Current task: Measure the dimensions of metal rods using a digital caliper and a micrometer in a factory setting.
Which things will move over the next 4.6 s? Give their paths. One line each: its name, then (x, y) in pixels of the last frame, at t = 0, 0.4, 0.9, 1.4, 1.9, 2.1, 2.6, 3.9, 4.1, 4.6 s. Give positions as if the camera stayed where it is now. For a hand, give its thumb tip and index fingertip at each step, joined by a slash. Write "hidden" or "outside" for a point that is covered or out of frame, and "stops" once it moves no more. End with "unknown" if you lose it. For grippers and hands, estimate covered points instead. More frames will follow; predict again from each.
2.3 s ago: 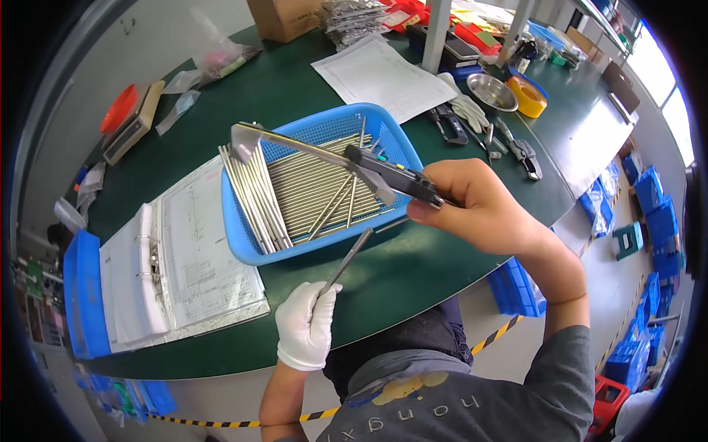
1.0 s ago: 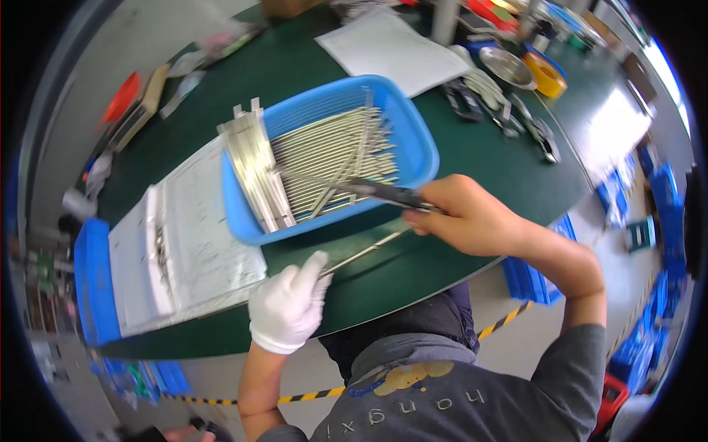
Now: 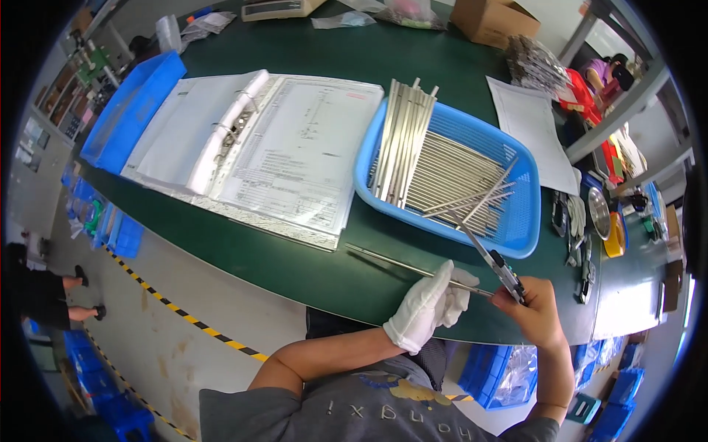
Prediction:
digital caliper: (503, 273) (485, 261) (522, 308) (511, 311) (506, 313) (503, 313) (497, 315) hidden hidden hidden
steel rod: (420, 272) (416, 265) (367, 237) (370, 244) (369, 248) (371, 249) (372, 253) (345, 233) (346, 237) (336, 235)
thin metal pin: hidden hidden (445, 263) (457, 279) (452, 281) (451, 284) (451, 290) (417, 267) (412, 264) (396, 262)
left hand: (445, 266)/(472, 280) (426, 251)/(449, 269) (370, 223)/(399, 243) (371, 232)/(400, 251) (371, 235)/(398, 257) (372, 237)/(397, 259) (372, 240)/(400, 262) (339, 221)/(364, 233) (341, 225)/(367, 240) (328, 223)/(351, 241)
right hand: (496, 299)/(502, 301) (491, 294)/(498, 283) (537, 325)/(558, 286) (531, 326)/(544, 291) (527, 326)/(544, 299) (525, 326)/(543, 305) (524, 329)/(545, 318) (640, 363)/(636, 348) unknown

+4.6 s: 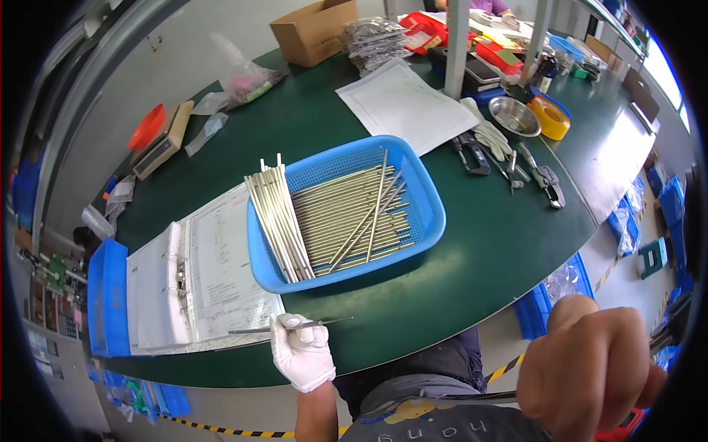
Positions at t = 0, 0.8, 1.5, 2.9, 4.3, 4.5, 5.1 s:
digital caliper: hidden (501, 282) (418, 254) (409, 268) (379, 275) (377, 275) (389, 272)
thin metal pin: (337, 319) (357, 321) (405, 315) (351, 307) (334, 309) stops
left hand: (268, 322)/(287, 327) (275, 324)/(299, 329) (291, 321)/(320, 322) (339, 303)/(333, 303) (305, 307)/(316, 303) (307, 304)/(316, 315) (315, 305)/(316, 309)

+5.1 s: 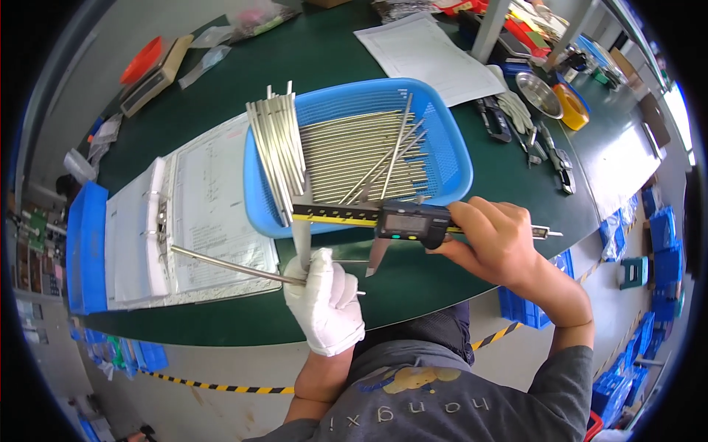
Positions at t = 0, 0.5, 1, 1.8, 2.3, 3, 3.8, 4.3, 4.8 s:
digital caliper: (409, 223) (392, 223) (373, 215) (359, 218) (401, 199) (356, 309) (503, 77) (411, 75) (420, 66)
steel rod: (269, 276) (272, 274) (267, 273) (258, 283) (255, 280) (240, 293) (241, 282) (177, 275) (312, 101)
thin metal pin: (345, 261) (338, 262) (327, 257) (320, 265) (326, 259) (304, 275) (292, 301) hidden hidden
left hand: (320, 255)/(321, 259) (309, 256)/(320, 261) (304, 257)/(308, 255) (302, 268)/(302, 266) (303, 263)/(297, 267) (283, 281)/(283, 279) (268, 280)/(270, 297) (213, 263)/(222, 263) (329, 110)/(343, 119)
right hand: (440, 248)/(457, 216) (430, 250)/(445, 219) (411, 232)/(421, 201) (397, 229)/(402, 196) (414, 211)/(414, 166) (371, 295)/(365, 271) (497, 103)/(507, 99) (421, 89)/(426, 86) (426, 88)/(427, 81)

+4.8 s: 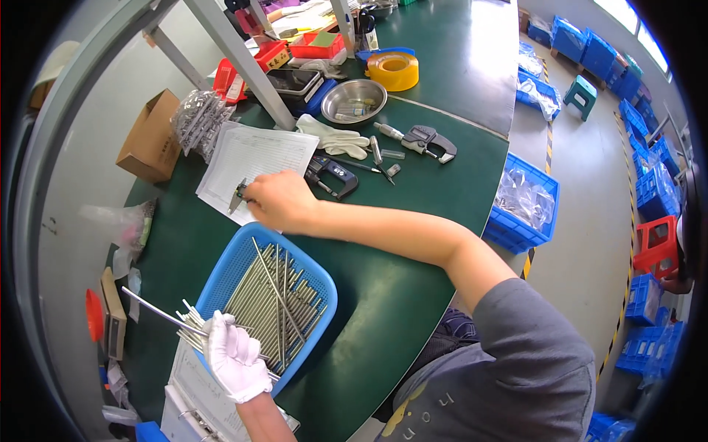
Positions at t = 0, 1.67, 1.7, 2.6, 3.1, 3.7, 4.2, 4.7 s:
steel rod: (194, 328) (225, 328) (227, 324) (222, 328) (233, 326) (239, 329) (240, 328) (231, 330)
small clear plastic tube: (393, 155) (393, 155) (393, 155) hidden hidden hidden (245, 328) (241, 319)
left hand: (208, 320)/(219, 320) (214, 316)/(219, 324) (218, 316)/(226, 325) (228, 319)/(240, 314) (232, 317)/(239, 314) (235, 321)/(244, 317) (242, 320)/(249, 314) (240, 318)/(246, 324)
right hand: (257, 215)/(253, 207) (286, 266)/(269, 260) (313, 231)/(296, 225) (256, 321)/(230, 314) (269, 328)/(231, 318) (398, 159)/(394, 151) (274, 318)/(256, 316) (261, 309)/(247, 306)

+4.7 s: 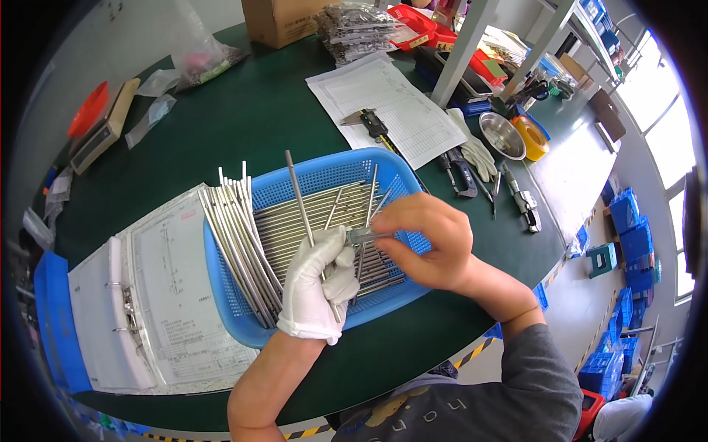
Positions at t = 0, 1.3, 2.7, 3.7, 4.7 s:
steel rod: (311, 238) (307, 252) (338, 205) (257, 223) (260, 240)
digital micrometer: (527, 204) (527, 204) (551, 210) (468, 179) (386, 185)
left hand: (336, 231)/(340, 242) (305, 233)/(348, 245) (377, 223)/(387, 232) (265, 210)/(312, 228) (273, 223)/(298, 232)
right hand: (385, 240)/(388, 227) (480, 193)/(479, 185) (555, 217)/(552, 204) (497, 133)/(453, 133) (402, 130)/(370, 161)

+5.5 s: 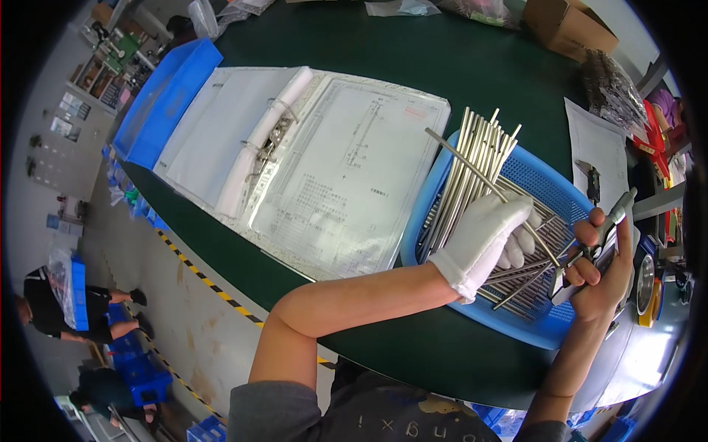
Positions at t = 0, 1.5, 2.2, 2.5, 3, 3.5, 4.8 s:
steel rod: (500, 194) (510, 192) (490, 183) (492, 182) (479, 188) (492, 196) (493, 202)
digital micrometer: (597, 250) (599, 248) (595, 247) (598, 247) (581, 249) stops
left hand: (525, 198)/(531, 221) (561, 261)/(553, 254) (546, 241)/(541, 232) (546, 233)/(542, 230) (529, 221)/(523, 223) (521, 231)/(521, 228) (517, 239)/(517, 234)
right hand: (623, 216)/(601, 219) (620, 219)/(598, 222) (619, 218)/(594, 220) (620, 218)/(595, 220) (616, 215)/(585, 217) (622, 211)/(582, 221) (613, 206)/(571, 223)

